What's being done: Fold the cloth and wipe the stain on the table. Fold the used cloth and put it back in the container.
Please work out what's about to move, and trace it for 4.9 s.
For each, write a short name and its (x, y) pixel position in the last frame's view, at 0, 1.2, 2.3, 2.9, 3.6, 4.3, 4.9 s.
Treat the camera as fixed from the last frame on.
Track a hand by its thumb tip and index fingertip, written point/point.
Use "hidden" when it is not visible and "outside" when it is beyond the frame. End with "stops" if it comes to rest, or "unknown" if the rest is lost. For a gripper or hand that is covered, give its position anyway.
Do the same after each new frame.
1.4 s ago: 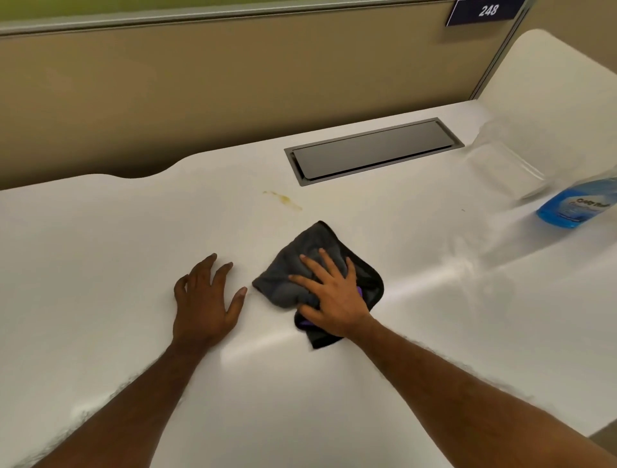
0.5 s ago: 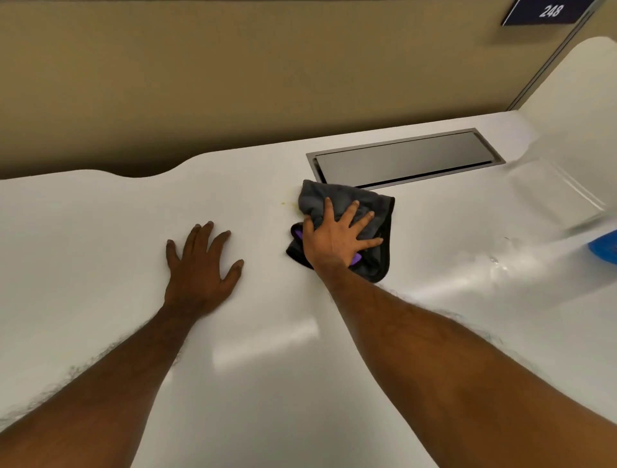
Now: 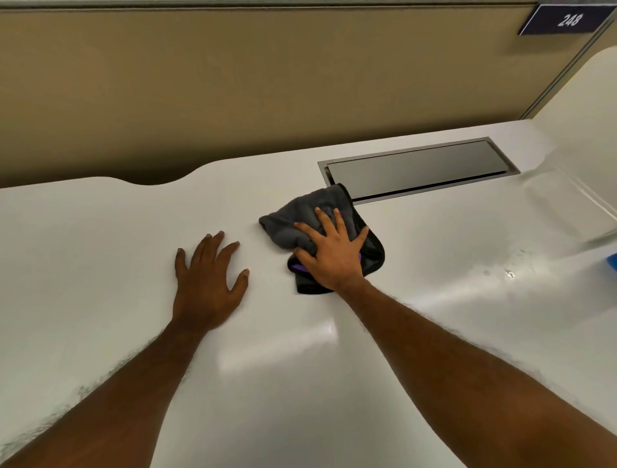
gray and purple cloth: (321, 232) (354, 249) (269, 347) (360, 378) (309, 429) (327, 436) (332, 452)
left hand: (244, 271)/(233, 245) (194, 312)/(180, 282) (121, 433)/(115, 379) outside/(126, 406) outside/(203, 412) (276, 442)/(248, 438) (277, 429)/(249, 418)
right hand: (296, 246)/(298, 221) (324, 265)/(333, 237) (234, 380)/(243, 336) (314, 387)/(332, 349) (266, 462)/(281, 407) (373, 404)/(393, 385) (371, 410)/(394, 393)

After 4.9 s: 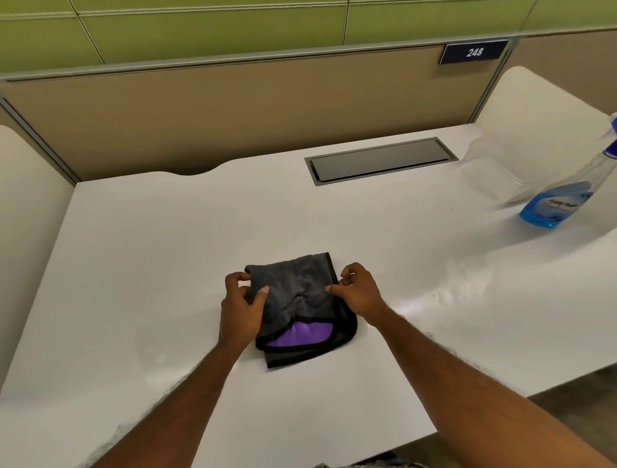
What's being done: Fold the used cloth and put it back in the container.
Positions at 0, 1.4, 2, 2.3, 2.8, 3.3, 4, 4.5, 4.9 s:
gray and purple cloth: (301, 307) (344, 223) (388, 219) (428, 219) (488, 184) (531, 97) (533, 134) (504, 170) (505, 177)
left hand: (267, 288)/(251, 279) (304, 234)/(302, 214) (343, 200)/(342, 194) (396, 200)/(387, 198) (469, 170)/(459, 167) (515, 89)/(499, 85) (531, 117)/(508, 127) (512, 144)/(485, 153) (512, 150)/(492, 151)
right hand: (327, 288)/(342, 280) (400, 232)/(396, 201) (454, 208)/(457, 200) (488, 206)/(492, 198) (541, 168)/(546, 161) (594, 73)/(592, 63) (568, 107)/(574, 98) (531, 143)/(533, 137) (522, 154)/(524, 150)

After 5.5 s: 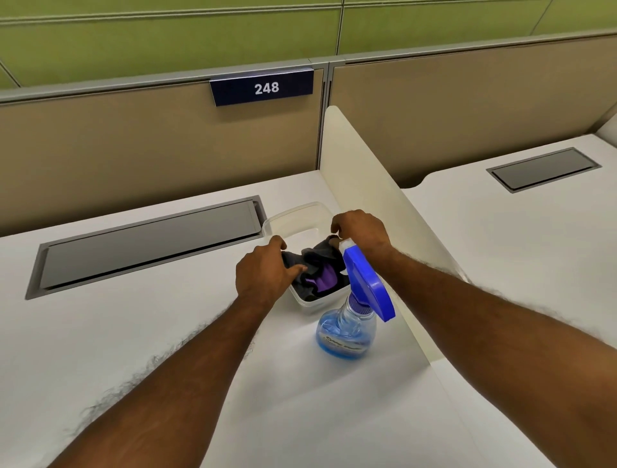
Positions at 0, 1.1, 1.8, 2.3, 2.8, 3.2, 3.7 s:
gray and purple cloth: (318, 272) (312, 266) (322, 262) (321, 262) (320, 261) (317, 245) (313, 246)
blue spray bottle: (352, 311) (377, 255) (317, 189) (313, 200) (313, 197) (312, 182) (312, 183)
clear plastic container: (308, 255) (307, 255) (317, 255) (316, 254) (316, 253) (313, 240) (310, 240)
left hand: (306, 263)/(280, 244) (303, 285)/(277, 261) (303, 275)/(280, 250) (303, 275)/(280, 249) (301, 274)/(284, 250) (298, 256)/(282, 234) (289, 259)/(264, 241)
right hand: (331, 238)/(336, 231) (361, 269)/(367, 238) (309, 197)/(311, 177) (302, 214)/(316, 176) (355, 242)/(351, 236) (353, 228)/(348, 227) (336, 225)/(344, 208)

